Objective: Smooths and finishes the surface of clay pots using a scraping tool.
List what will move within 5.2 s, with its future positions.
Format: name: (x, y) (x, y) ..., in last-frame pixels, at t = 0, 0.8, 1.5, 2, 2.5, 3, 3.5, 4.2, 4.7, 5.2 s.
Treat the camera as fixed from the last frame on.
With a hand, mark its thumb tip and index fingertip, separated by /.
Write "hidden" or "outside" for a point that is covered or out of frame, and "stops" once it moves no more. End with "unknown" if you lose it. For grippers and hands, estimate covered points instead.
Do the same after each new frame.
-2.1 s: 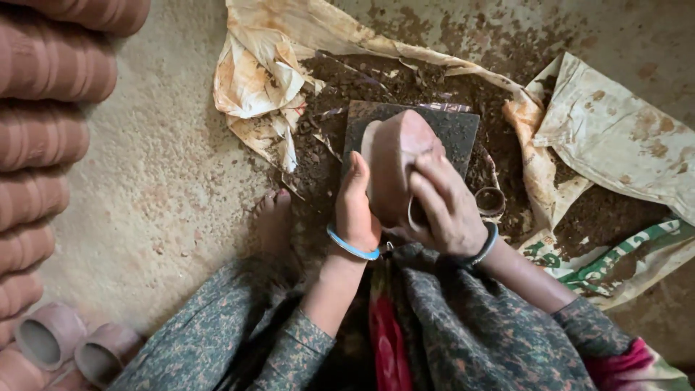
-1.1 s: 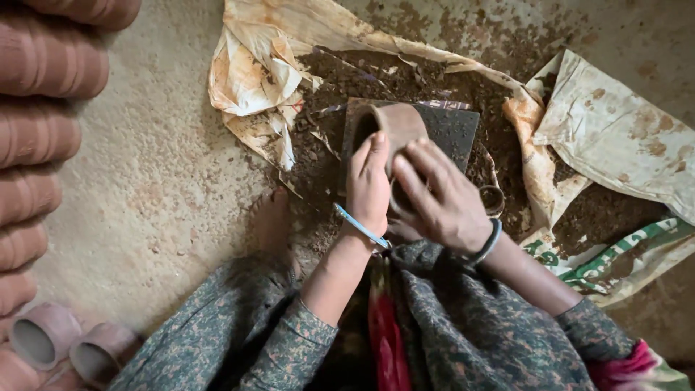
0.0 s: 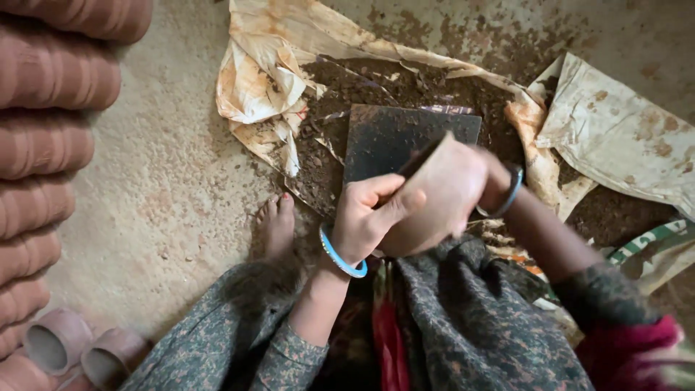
reddish clay pot: (437, 198) (403, 164) (397, 155) (397, 160) (435, 182) (365, 160) (333, 153) (317, 142) (357, 140) (341, 118)
metal ring scraper: hidden (419, 223) (425, 192) (416, 220) hidden hidden hidden hidden hidden hidden
left hand: (417, 192)/(399, 212) (383, 152)/(402, 161) (384, 151)/(397, 170) (380, 153)/(398, 167) (418, 182)/(409, 198) (331, 149)/(348, 153) (263, 161)/(281, 142) (251, 163)/(268, 135) (289, 156)/(310, 132) (266, 142)/(295, 113)
right hand: (447, 161)/(430, 153) (405, 224)/(416, 191) (403, 210)/(421, 163) (405, 227)/(410, 190) (470, 125)/(450, 131) (469, 119)/(476, 94) (356, 196)/(352, 154) (372, 195)/(370, 149) (434, 147)/(434, 132) (366, 196)/(359, 165)

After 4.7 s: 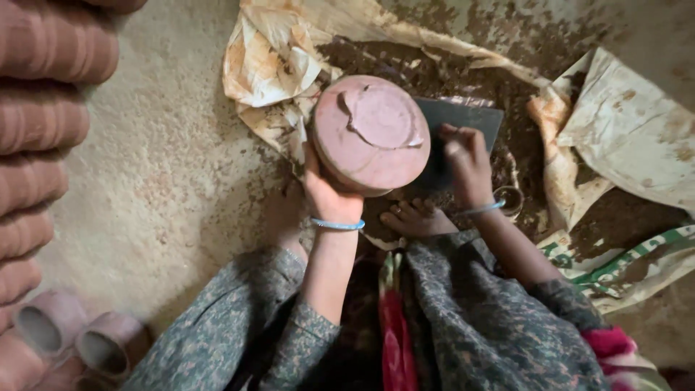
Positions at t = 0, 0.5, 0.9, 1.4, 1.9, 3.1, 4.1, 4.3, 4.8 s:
reddish clay pot: (370, 136) (359, 113) (397, 140) (392, 143) (395, 145) (394, 143) (404, 166) (408, 168) (420, 159)
metal ring scraper: hidden hidden (477, 139) (413, 154) (461, 163) (452, 173) (469, 179) (473, 181) (498, 153)
left hand: (300, 149)/(322, 124) (280, 134)/(309, 104) (333, 142)/(357, 120) (355, 142)/(364, 118) (350, 138)/(359, 119) (350, 134)/(358, 118) (342, 174)/(368, 155) (350, 169)/(364, 157) (359, 170)/(382, 152)
right hand: (449, 146)/(448, 130) (376, 193)/(370, 160) (480, 148)/(480, 120) (403, 177)/(410, 126) (444, 185)/(457, 133) (445, 196)/(435, 147) (478, 166)/(485, 147) (466, 201)/(469, 152) (505, 159)/(501, 138)

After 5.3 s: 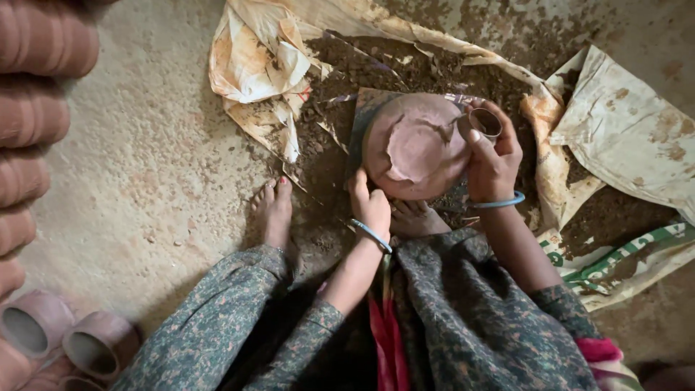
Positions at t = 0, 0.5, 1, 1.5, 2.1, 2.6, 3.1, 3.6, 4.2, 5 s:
reddish clay pot: (417, 147) (422, 137) (421, 141) (419, 134) (416, 105) (422, 131) (424, 140) (436, 152) (437, 150) (429, 151)
metal ring scraper: (482, 125) hidden hidden hidden hidden (584, 200) (494, 144) (479, 151) (496, 146) (474, 129)
left hand: (376, 190)/(366, 163) (395, 198)/(383, 113) (395, 194)/(385, 113) (395, 191)/(372, 114) (393, 175)/(377, 154) (423, 170)/(393, 118) (432, 190)/(409, 107) (438, 204)/(417, 116) stops
right hand: (475, 136)/(492, 107) (431, 212)/(409, 191) (425, 210)/(417, 188) (433, 236)/(431, 207) (618, 280)/(637, 248) (560, 206)/(573, 188) (481, 152)/(492, 124) (463, 160)/(477, 126) (484, 146)/(490, 122) (465, 145)/(464, 109)

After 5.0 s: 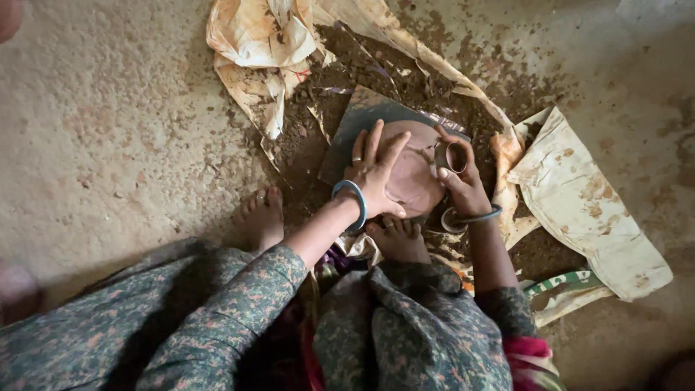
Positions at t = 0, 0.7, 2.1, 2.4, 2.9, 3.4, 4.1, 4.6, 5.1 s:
metal ring scraper: (452, 157) (456, 155) (442, 143) (448, 161) (432, 133) (447, 145) (456, 178) (436, 145) (448, 169)
right hand: (441, 170)/(446, 137) (443, 162)/(451, 137) (420, 159)/(430, 129) (426, 173)/(445, 145) (412, 161)/(416, 125) (428, 163)/(438, 133) (431, 180)/(451, 160) (409, 167)/(422, 133) (416, 173)/(438, 151)

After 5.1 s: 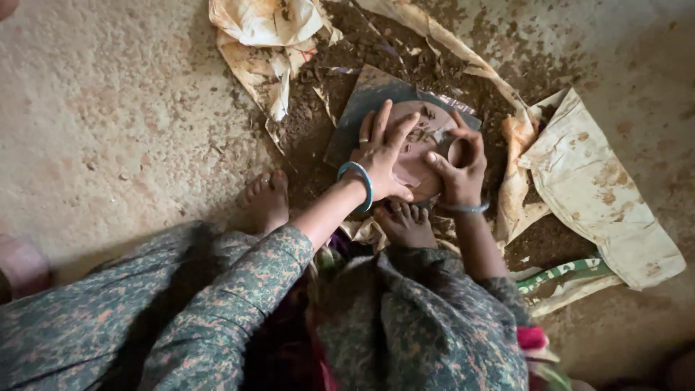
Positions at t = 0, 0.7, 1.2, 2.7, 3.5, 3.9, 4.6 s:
reddish clay pot: (418, 150) (421, 150) (423, 153) (421, 151) (423, 153) (424, 151) (419, 165)
metal ring scraper: (460, 153) (463, 165) (451, 131) (462, 162) (468, 134) (476, 163) (462, 149)
right hand: (426, 158)/(450, 134) (431, 163)/(458, 146) (418, 148)/(437, 117) (428, 165)/(453, 142) (430, 149)/(449, 122) (442, 168)/(464, 148) (428, 158)/(448, 134)

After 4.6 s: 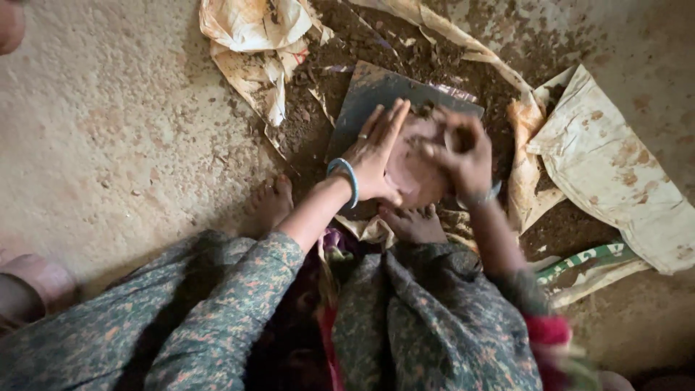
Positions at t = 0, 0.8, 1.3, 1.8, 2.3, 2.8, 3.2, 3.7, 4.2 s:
metal ring scraper: (460, 139) (411, 130) (465, 163) (443, 132) (468, 170) (447, 138) (458, 141) (438, 131) (443, 113)
left hand: (403, 204)/(400, 101) (395, 205)/(384, 117) (401, 199)/(389, 107) (400, 201)/(400, 112) (402, 207)/(402, 114) (400, 207)/(404, 116) (401, 206)/(402, 115) (400, 205)/(404, 115) (400, 197)/(393, 102)
right hand: (426, 151)/(445, 124) (396, 158)/(397, 118) (433, 169)/(457, 145) (412, 148)/(428, 113) (433, 171)/(456, 150) (419, 158)/(430, 123) (428, 151)/(446, 124) (414, 158)/(421, 121) (416, 135)/(426, 106)

